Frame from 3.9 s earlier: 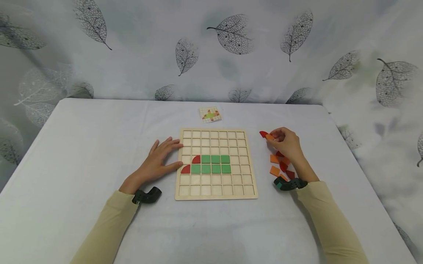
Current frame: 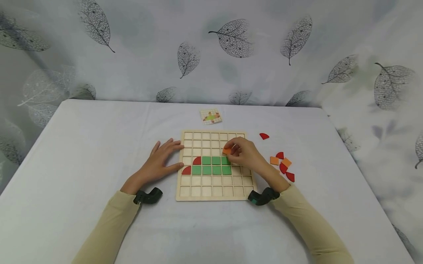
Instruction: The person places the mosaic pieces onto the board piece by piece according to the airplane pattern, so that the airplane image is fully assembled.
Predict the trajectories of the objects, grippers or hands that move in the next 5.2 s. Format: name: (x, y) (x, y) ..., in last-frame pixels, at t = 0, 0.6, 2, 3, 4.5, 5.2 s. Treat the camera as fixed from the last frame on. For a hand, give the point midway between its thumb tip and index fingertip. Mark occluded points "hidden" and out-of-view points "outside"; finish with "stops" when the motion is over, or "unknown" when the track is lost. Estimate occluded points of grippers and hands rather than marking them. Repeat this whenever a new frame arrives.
orange square tile: (227, 151) (221, 151) (216, 152) stops
right hand: (229, 152) (223, 153) (221, 152) (241, 142) (264, 136) (263, 137)

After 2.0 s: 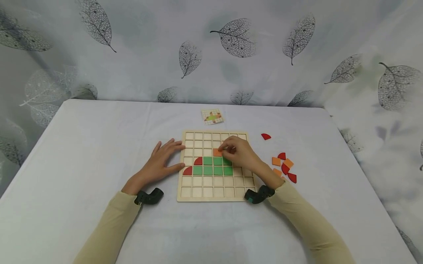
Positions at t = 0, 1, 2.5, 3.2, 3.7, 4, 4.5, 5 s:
red quarter-circle tile: (266, 136) (266, 136) (266, 136) (265, 136) (264, 136) (262, 137) (257, 139) (251, 141)
right hand: (222, 152) (243, 142) (266, 137) (265, 138) (265, 138) (263, 138) (258, 141) (252, 143)

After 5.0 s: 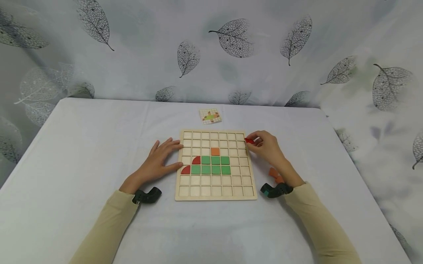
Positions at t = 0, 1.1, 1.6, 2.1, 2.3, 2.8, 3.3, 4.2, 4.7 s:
red quarter-circle tile: (249, 140) (234, 141) (225, 141) (219, 142) (216, 143) stops
right hand: (249, 142) (234, 142) (226, 143) (220, 145) (219, 145) (219, 144) (218, 145) (226, 148) (233, 149)

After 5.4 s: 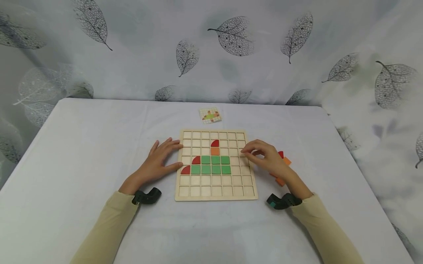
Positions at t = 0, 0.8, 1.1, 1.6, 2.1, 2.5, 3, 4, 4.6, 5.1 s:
orange square tile: (274, 159) (274, 159) (274, 159) (274, 159) (273, 161) (273, 160) (272, 161) (261, 160) (253, 165) (246, 168)
right hand: (246, 154) (261, 160) (267, 161) (273, 161) (274, 161) (274, 161) (273, 162) (263, 162) (254, 166) (245, 170)

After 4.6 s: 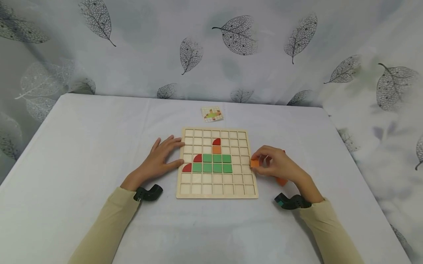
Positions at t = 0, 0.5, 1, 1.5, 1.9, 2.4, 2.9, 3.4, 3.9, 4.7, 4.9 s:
orange square tile: (254, 164) (247, 167) (241, 171) (235, 175) (228, 178) (220, 179) stops
right hand: (255, 166) (247, 169) (240, 174) (234, 178) (228, 181) (220, 181) (219, 184) (226, 181) (233, 177) (251, 178) (259, 179)

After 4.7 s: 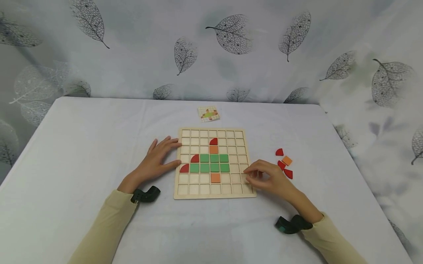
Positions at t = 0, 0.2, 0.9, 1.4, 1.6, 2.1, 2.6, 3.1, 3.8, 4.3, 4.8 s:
red quarter-circle tile: (281, 164) (281, 164) (281, 164) (281, 164) (281, 165) (281, 165) (281, 163) (276, 164) (263, 169) (252, 176) (242, 180)
right hand: (248, 178) (256, 178) (280, 170) (285, 169) (285, 169) (284, 168) (285, 168) (279, 168) (267, 174) (256, 180) (247, 184)

